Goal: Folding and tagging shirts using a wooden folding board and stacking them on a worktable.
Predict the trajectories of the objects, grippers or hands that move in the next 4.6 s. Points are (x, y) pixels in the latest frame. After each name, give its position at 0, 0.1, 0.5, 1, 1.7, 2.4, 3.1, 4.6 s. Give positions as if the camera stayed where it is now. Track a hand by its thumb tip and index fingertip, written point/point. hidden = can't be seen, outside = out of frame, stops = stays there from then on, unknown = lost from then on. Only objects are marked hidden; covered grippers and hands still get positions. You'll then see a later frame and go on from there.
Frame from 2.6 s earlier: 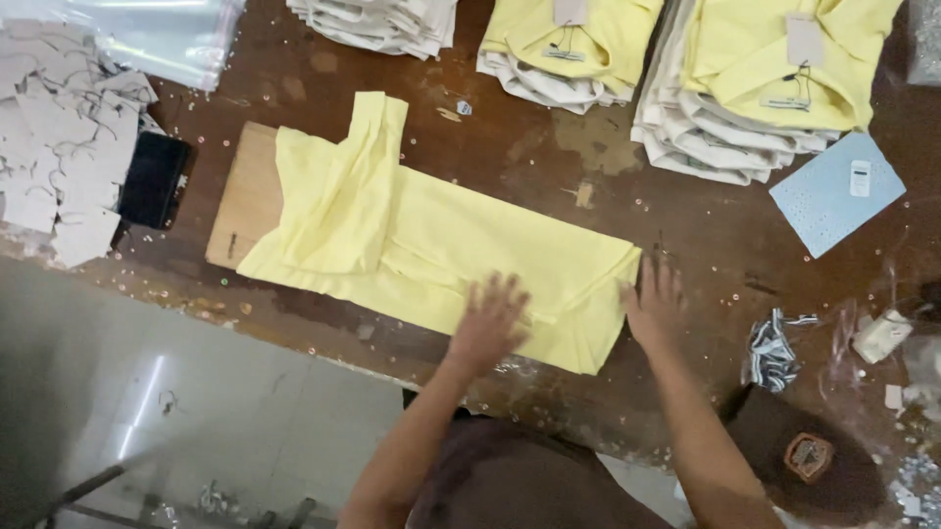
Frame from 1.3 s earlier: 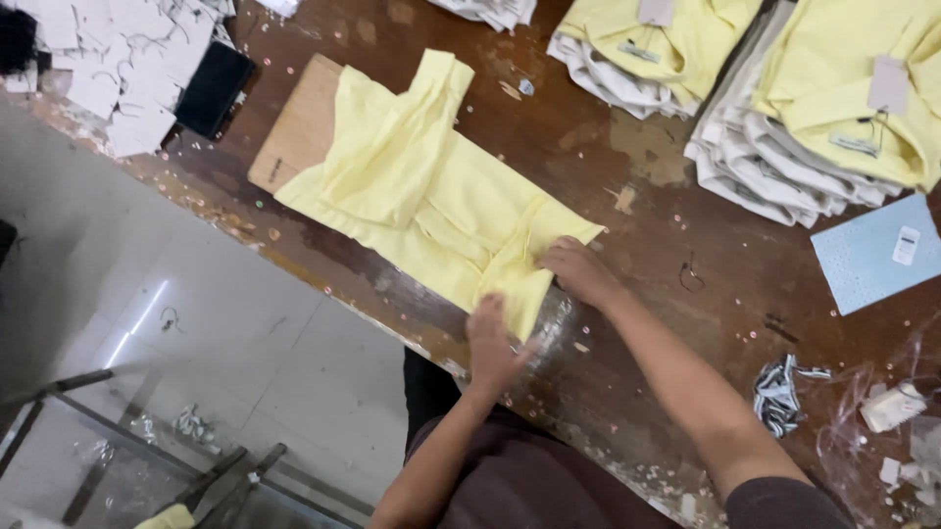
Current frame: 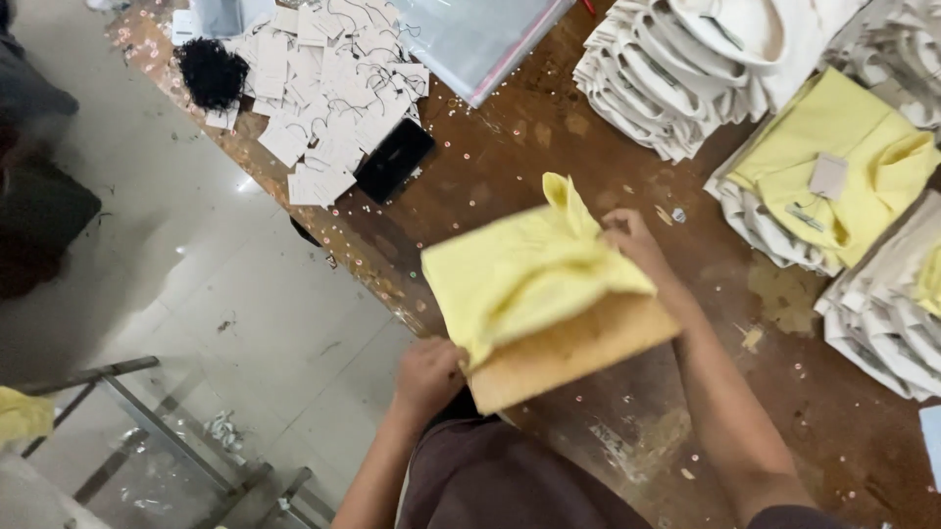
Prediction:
yellow shirt: (529, 272) (529, 295) (527, 321) (541, 307) (530, 260) (504, 179) (531, 199) (530, 241)
wooden folding board: (573, 350) (575, 381) (539, 402) (580, 356) (694, 386) stops
left hand: (458, 355)/(460, 359) (470, 386)/(476, 378) (489, 388)/(471, 376) (511, 389)/(497, 383) (472, 311)/(466, 314) (384, 122)/(365, 100) (477, 236)/(481, 233) (510, 314)/(527, 312)
right hand: (601, 236)/(602, 222) (598, 273)/(595, 250) (595, 351)/(595, 346) (583, 376)/(582, 375) (522, 343)/(539, 307) (462, 260)/(476, 218) (501, 284)/(527, 244) (510, 318)/(507, 315)

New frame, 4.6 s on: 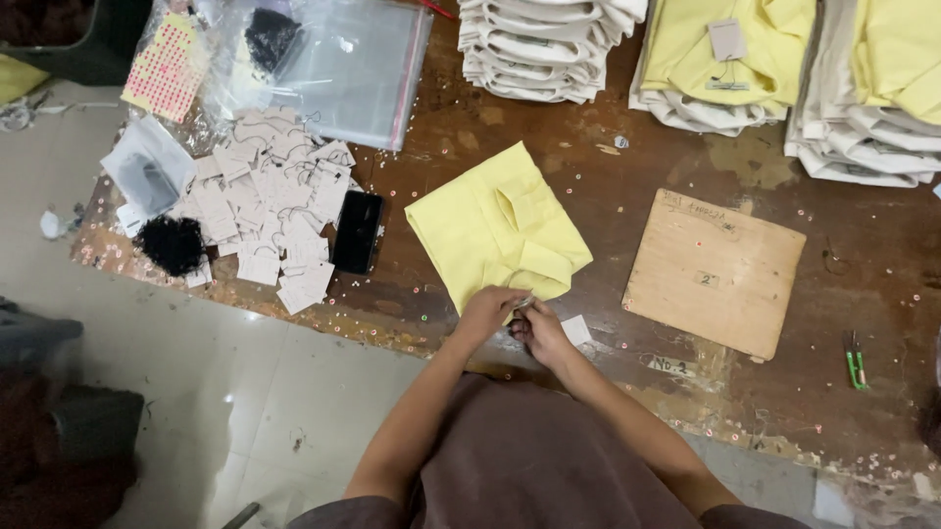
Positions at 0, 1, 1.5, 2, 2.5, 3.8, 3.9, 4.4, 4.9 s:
yellow shirt: (497, 232) (500, 230) (498, 231) (500, 228) (490, 233) outside outside outside hidden
paper hang tag with string: (576, 331) (536, 323) (535, 323) (547, 319) hidden outside outside hidden hidden
left hand: (515, 303)/(528, 293) (528, 293)/(529, 264) (531, 296)/(541, 277) (528, 292)/(529, 273) (465, 281)/(451, 297) outside (432, 33)/(426, 37) (409, 421)/(398, 397) outside
right hand: (520, 305)/(516, 304) (542, 305)/(540, 305) (537, 300)/(537, 295) (545, 309)/(556, 307) (515, 237)/(510, 214) outside (618, 60)/(640, 59) (412, 420)/(404, 391) outside

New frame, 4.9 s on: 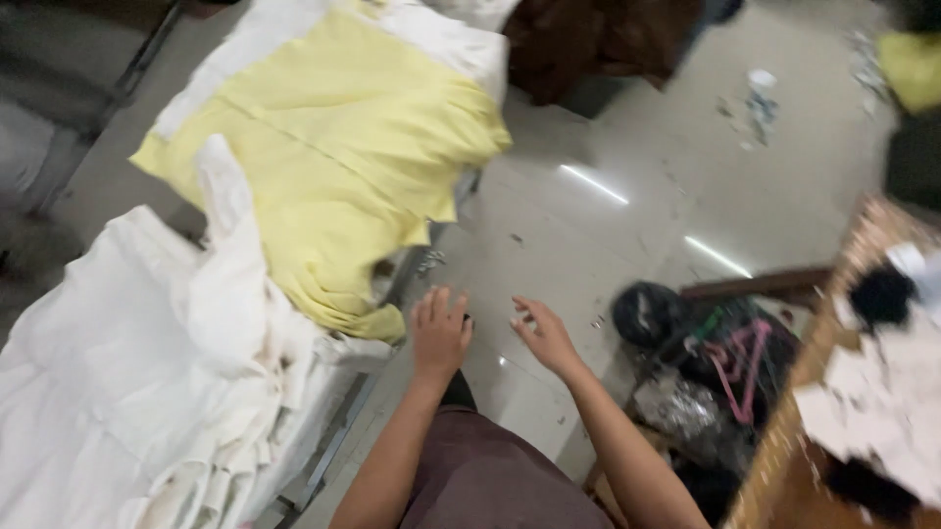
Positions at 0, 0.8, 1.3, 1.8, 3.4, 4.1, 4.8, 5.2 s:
yellow shirt: (331, 154) (380, 182) (553, 238) outside outside outside outside outside
left hand: (466, 322)/(463, 296) (376, 234)/(372, 214) (562, 219)/(592, 178) (722, 506)/(753, 520) outside outside outside (861, 501)/(864, 505)
right hand: (514, 317)/(517, 297) (490, 89)/(495, 80) (803, 322)/(828, 312) outside outside outside outside outside

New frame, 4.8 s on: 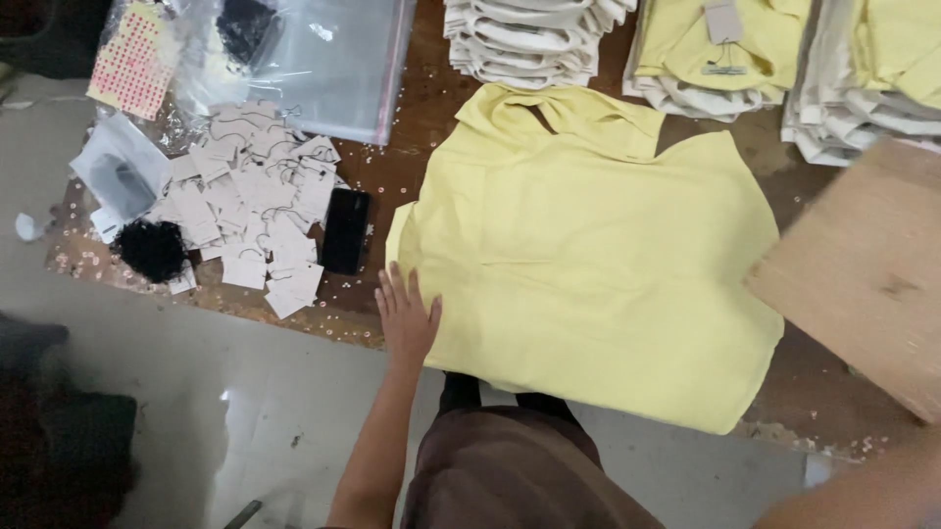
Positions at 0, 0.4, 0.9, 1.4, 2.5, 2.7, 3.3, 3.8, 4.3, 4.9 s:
yellow shirt: (588, 257) (588, 257) (588, 257) (599, 272) (599, 253) (606, 258) (603, 254) (602, 235) (600, 266) (586, 281)
wooden folding board: (868, 279) (465, 259) (445, 266) (416, 245) stops
left hand: (438, 298)/(413, 269) (337, 318)/(343, 305) (360, 303)/(353, 293) (439, 384)/(432, 361) (383, 340)/(360, 331) (419, 334)/(416, 341) (461, 311)/(466, 288) (475, 129)/(455, 113) (478, 233)/(458, 224) (458, 277)/(449, 271)
right hand: (912, 306)/(901, 306) (534, 292)/(535, 291) (507, 348)/(519, 327) (648, 426)/(623, 412) (696, 380)/(722, 385) (444, 416)/(467, 354) (687, 325)/(660, 316) (722, 177)/(718, 157) (717, 309)/(713, 291) (578, 143)/(586, 149)

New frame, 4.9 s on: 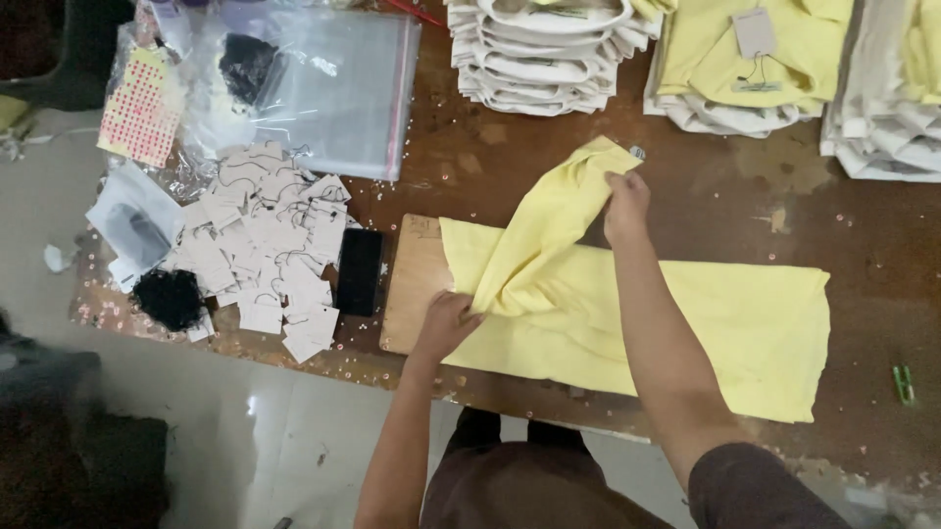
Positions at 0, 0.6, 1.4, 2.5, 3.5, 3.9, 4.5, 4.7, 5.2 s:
yellow shirt: (617, 316) (622, 345) (618, 323) (620, 329) (589, 329) (563, 331) (481, 325) (478, 312) (511, 321)
wooden folding board: (416, 282) (416, 282) (416, 282) (416, 282) (416, 282) (416, 282) (416, 282) (416, 282) (606, 386)
left hand: (483, 319)/(473, 313) (446, 315)/(469, 317) (494, 248)/(474, 222) (764, 414)/(782, 388) (694, 422)/(680, 413) (697, 449)/(687, 410) (416, 363)/(428, 357) (408, 372)/(402, 377) (496, 432)/(494, 427)
right hand: (606, 175)/(614, 182) (552, 208)/(578, 183) (764, 303)/(790, 287) (802, 312)/(805, 291) (780, 355)/(754, 341) (712, 356)/(703, 355) (429, 264)/(407, 261) (483, 246)/(482, 228) (565, 256)/(559, 251)

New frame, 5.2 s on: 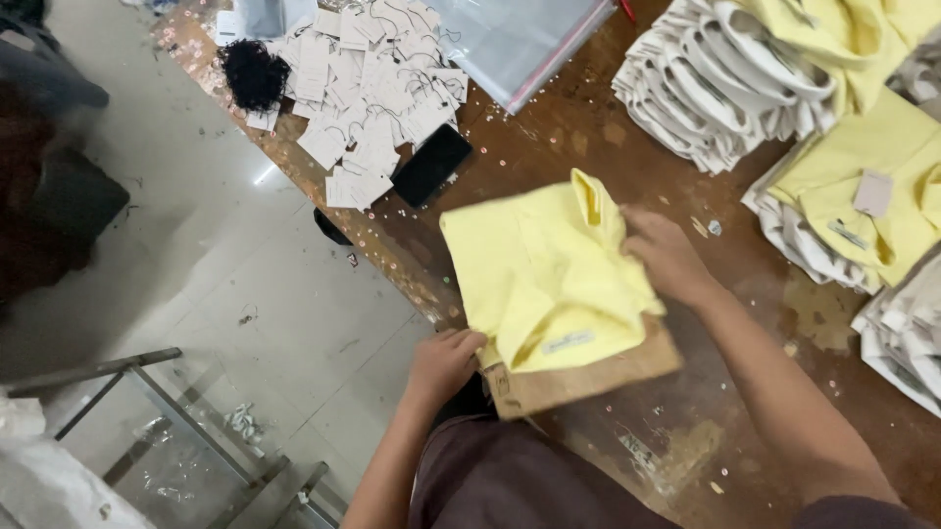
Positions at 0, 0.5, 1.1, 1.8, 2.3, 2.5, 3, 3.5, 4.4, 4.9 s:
yellow shirt: (547, 272) (550, 280) (550, 275) (547, 257) (528, 187) (530, 187) (530, 187) (530, 187) (540, 188) (537, 199)
wooden folding board: (588, 375) (553, 376) (589, 340) (718, 379) stops
paper hang tag with string: hidden hidden hidden hidden hidden hidden hidden (401, 93) (498, 240) (556, 345)
left hand: (477, 353)/(481, 346) (499, 335)/(489, 326) (504, 332)/(497, 334) (500, 308)/(492, 312) (397, 168)/(392, 170) (418, 105)/(408, 83) (427, 103)/(420, 75) (413, 91)/(404, 81) (499, 237)/(518, 229) (392, 205)/(377, 179)
right hand: (629, 246)/(627, 240) (629, 343)/(630, 321) (598, 345)/(593, 350) (626, 323)/(646, 296) (479, 217)/(510, 193) (477, 214)/(508, 194) (482, 217)/(511, 198) (483, 218)/(511, 196) (497, 260)/(499, 254) (579, 313)/(576, 318)

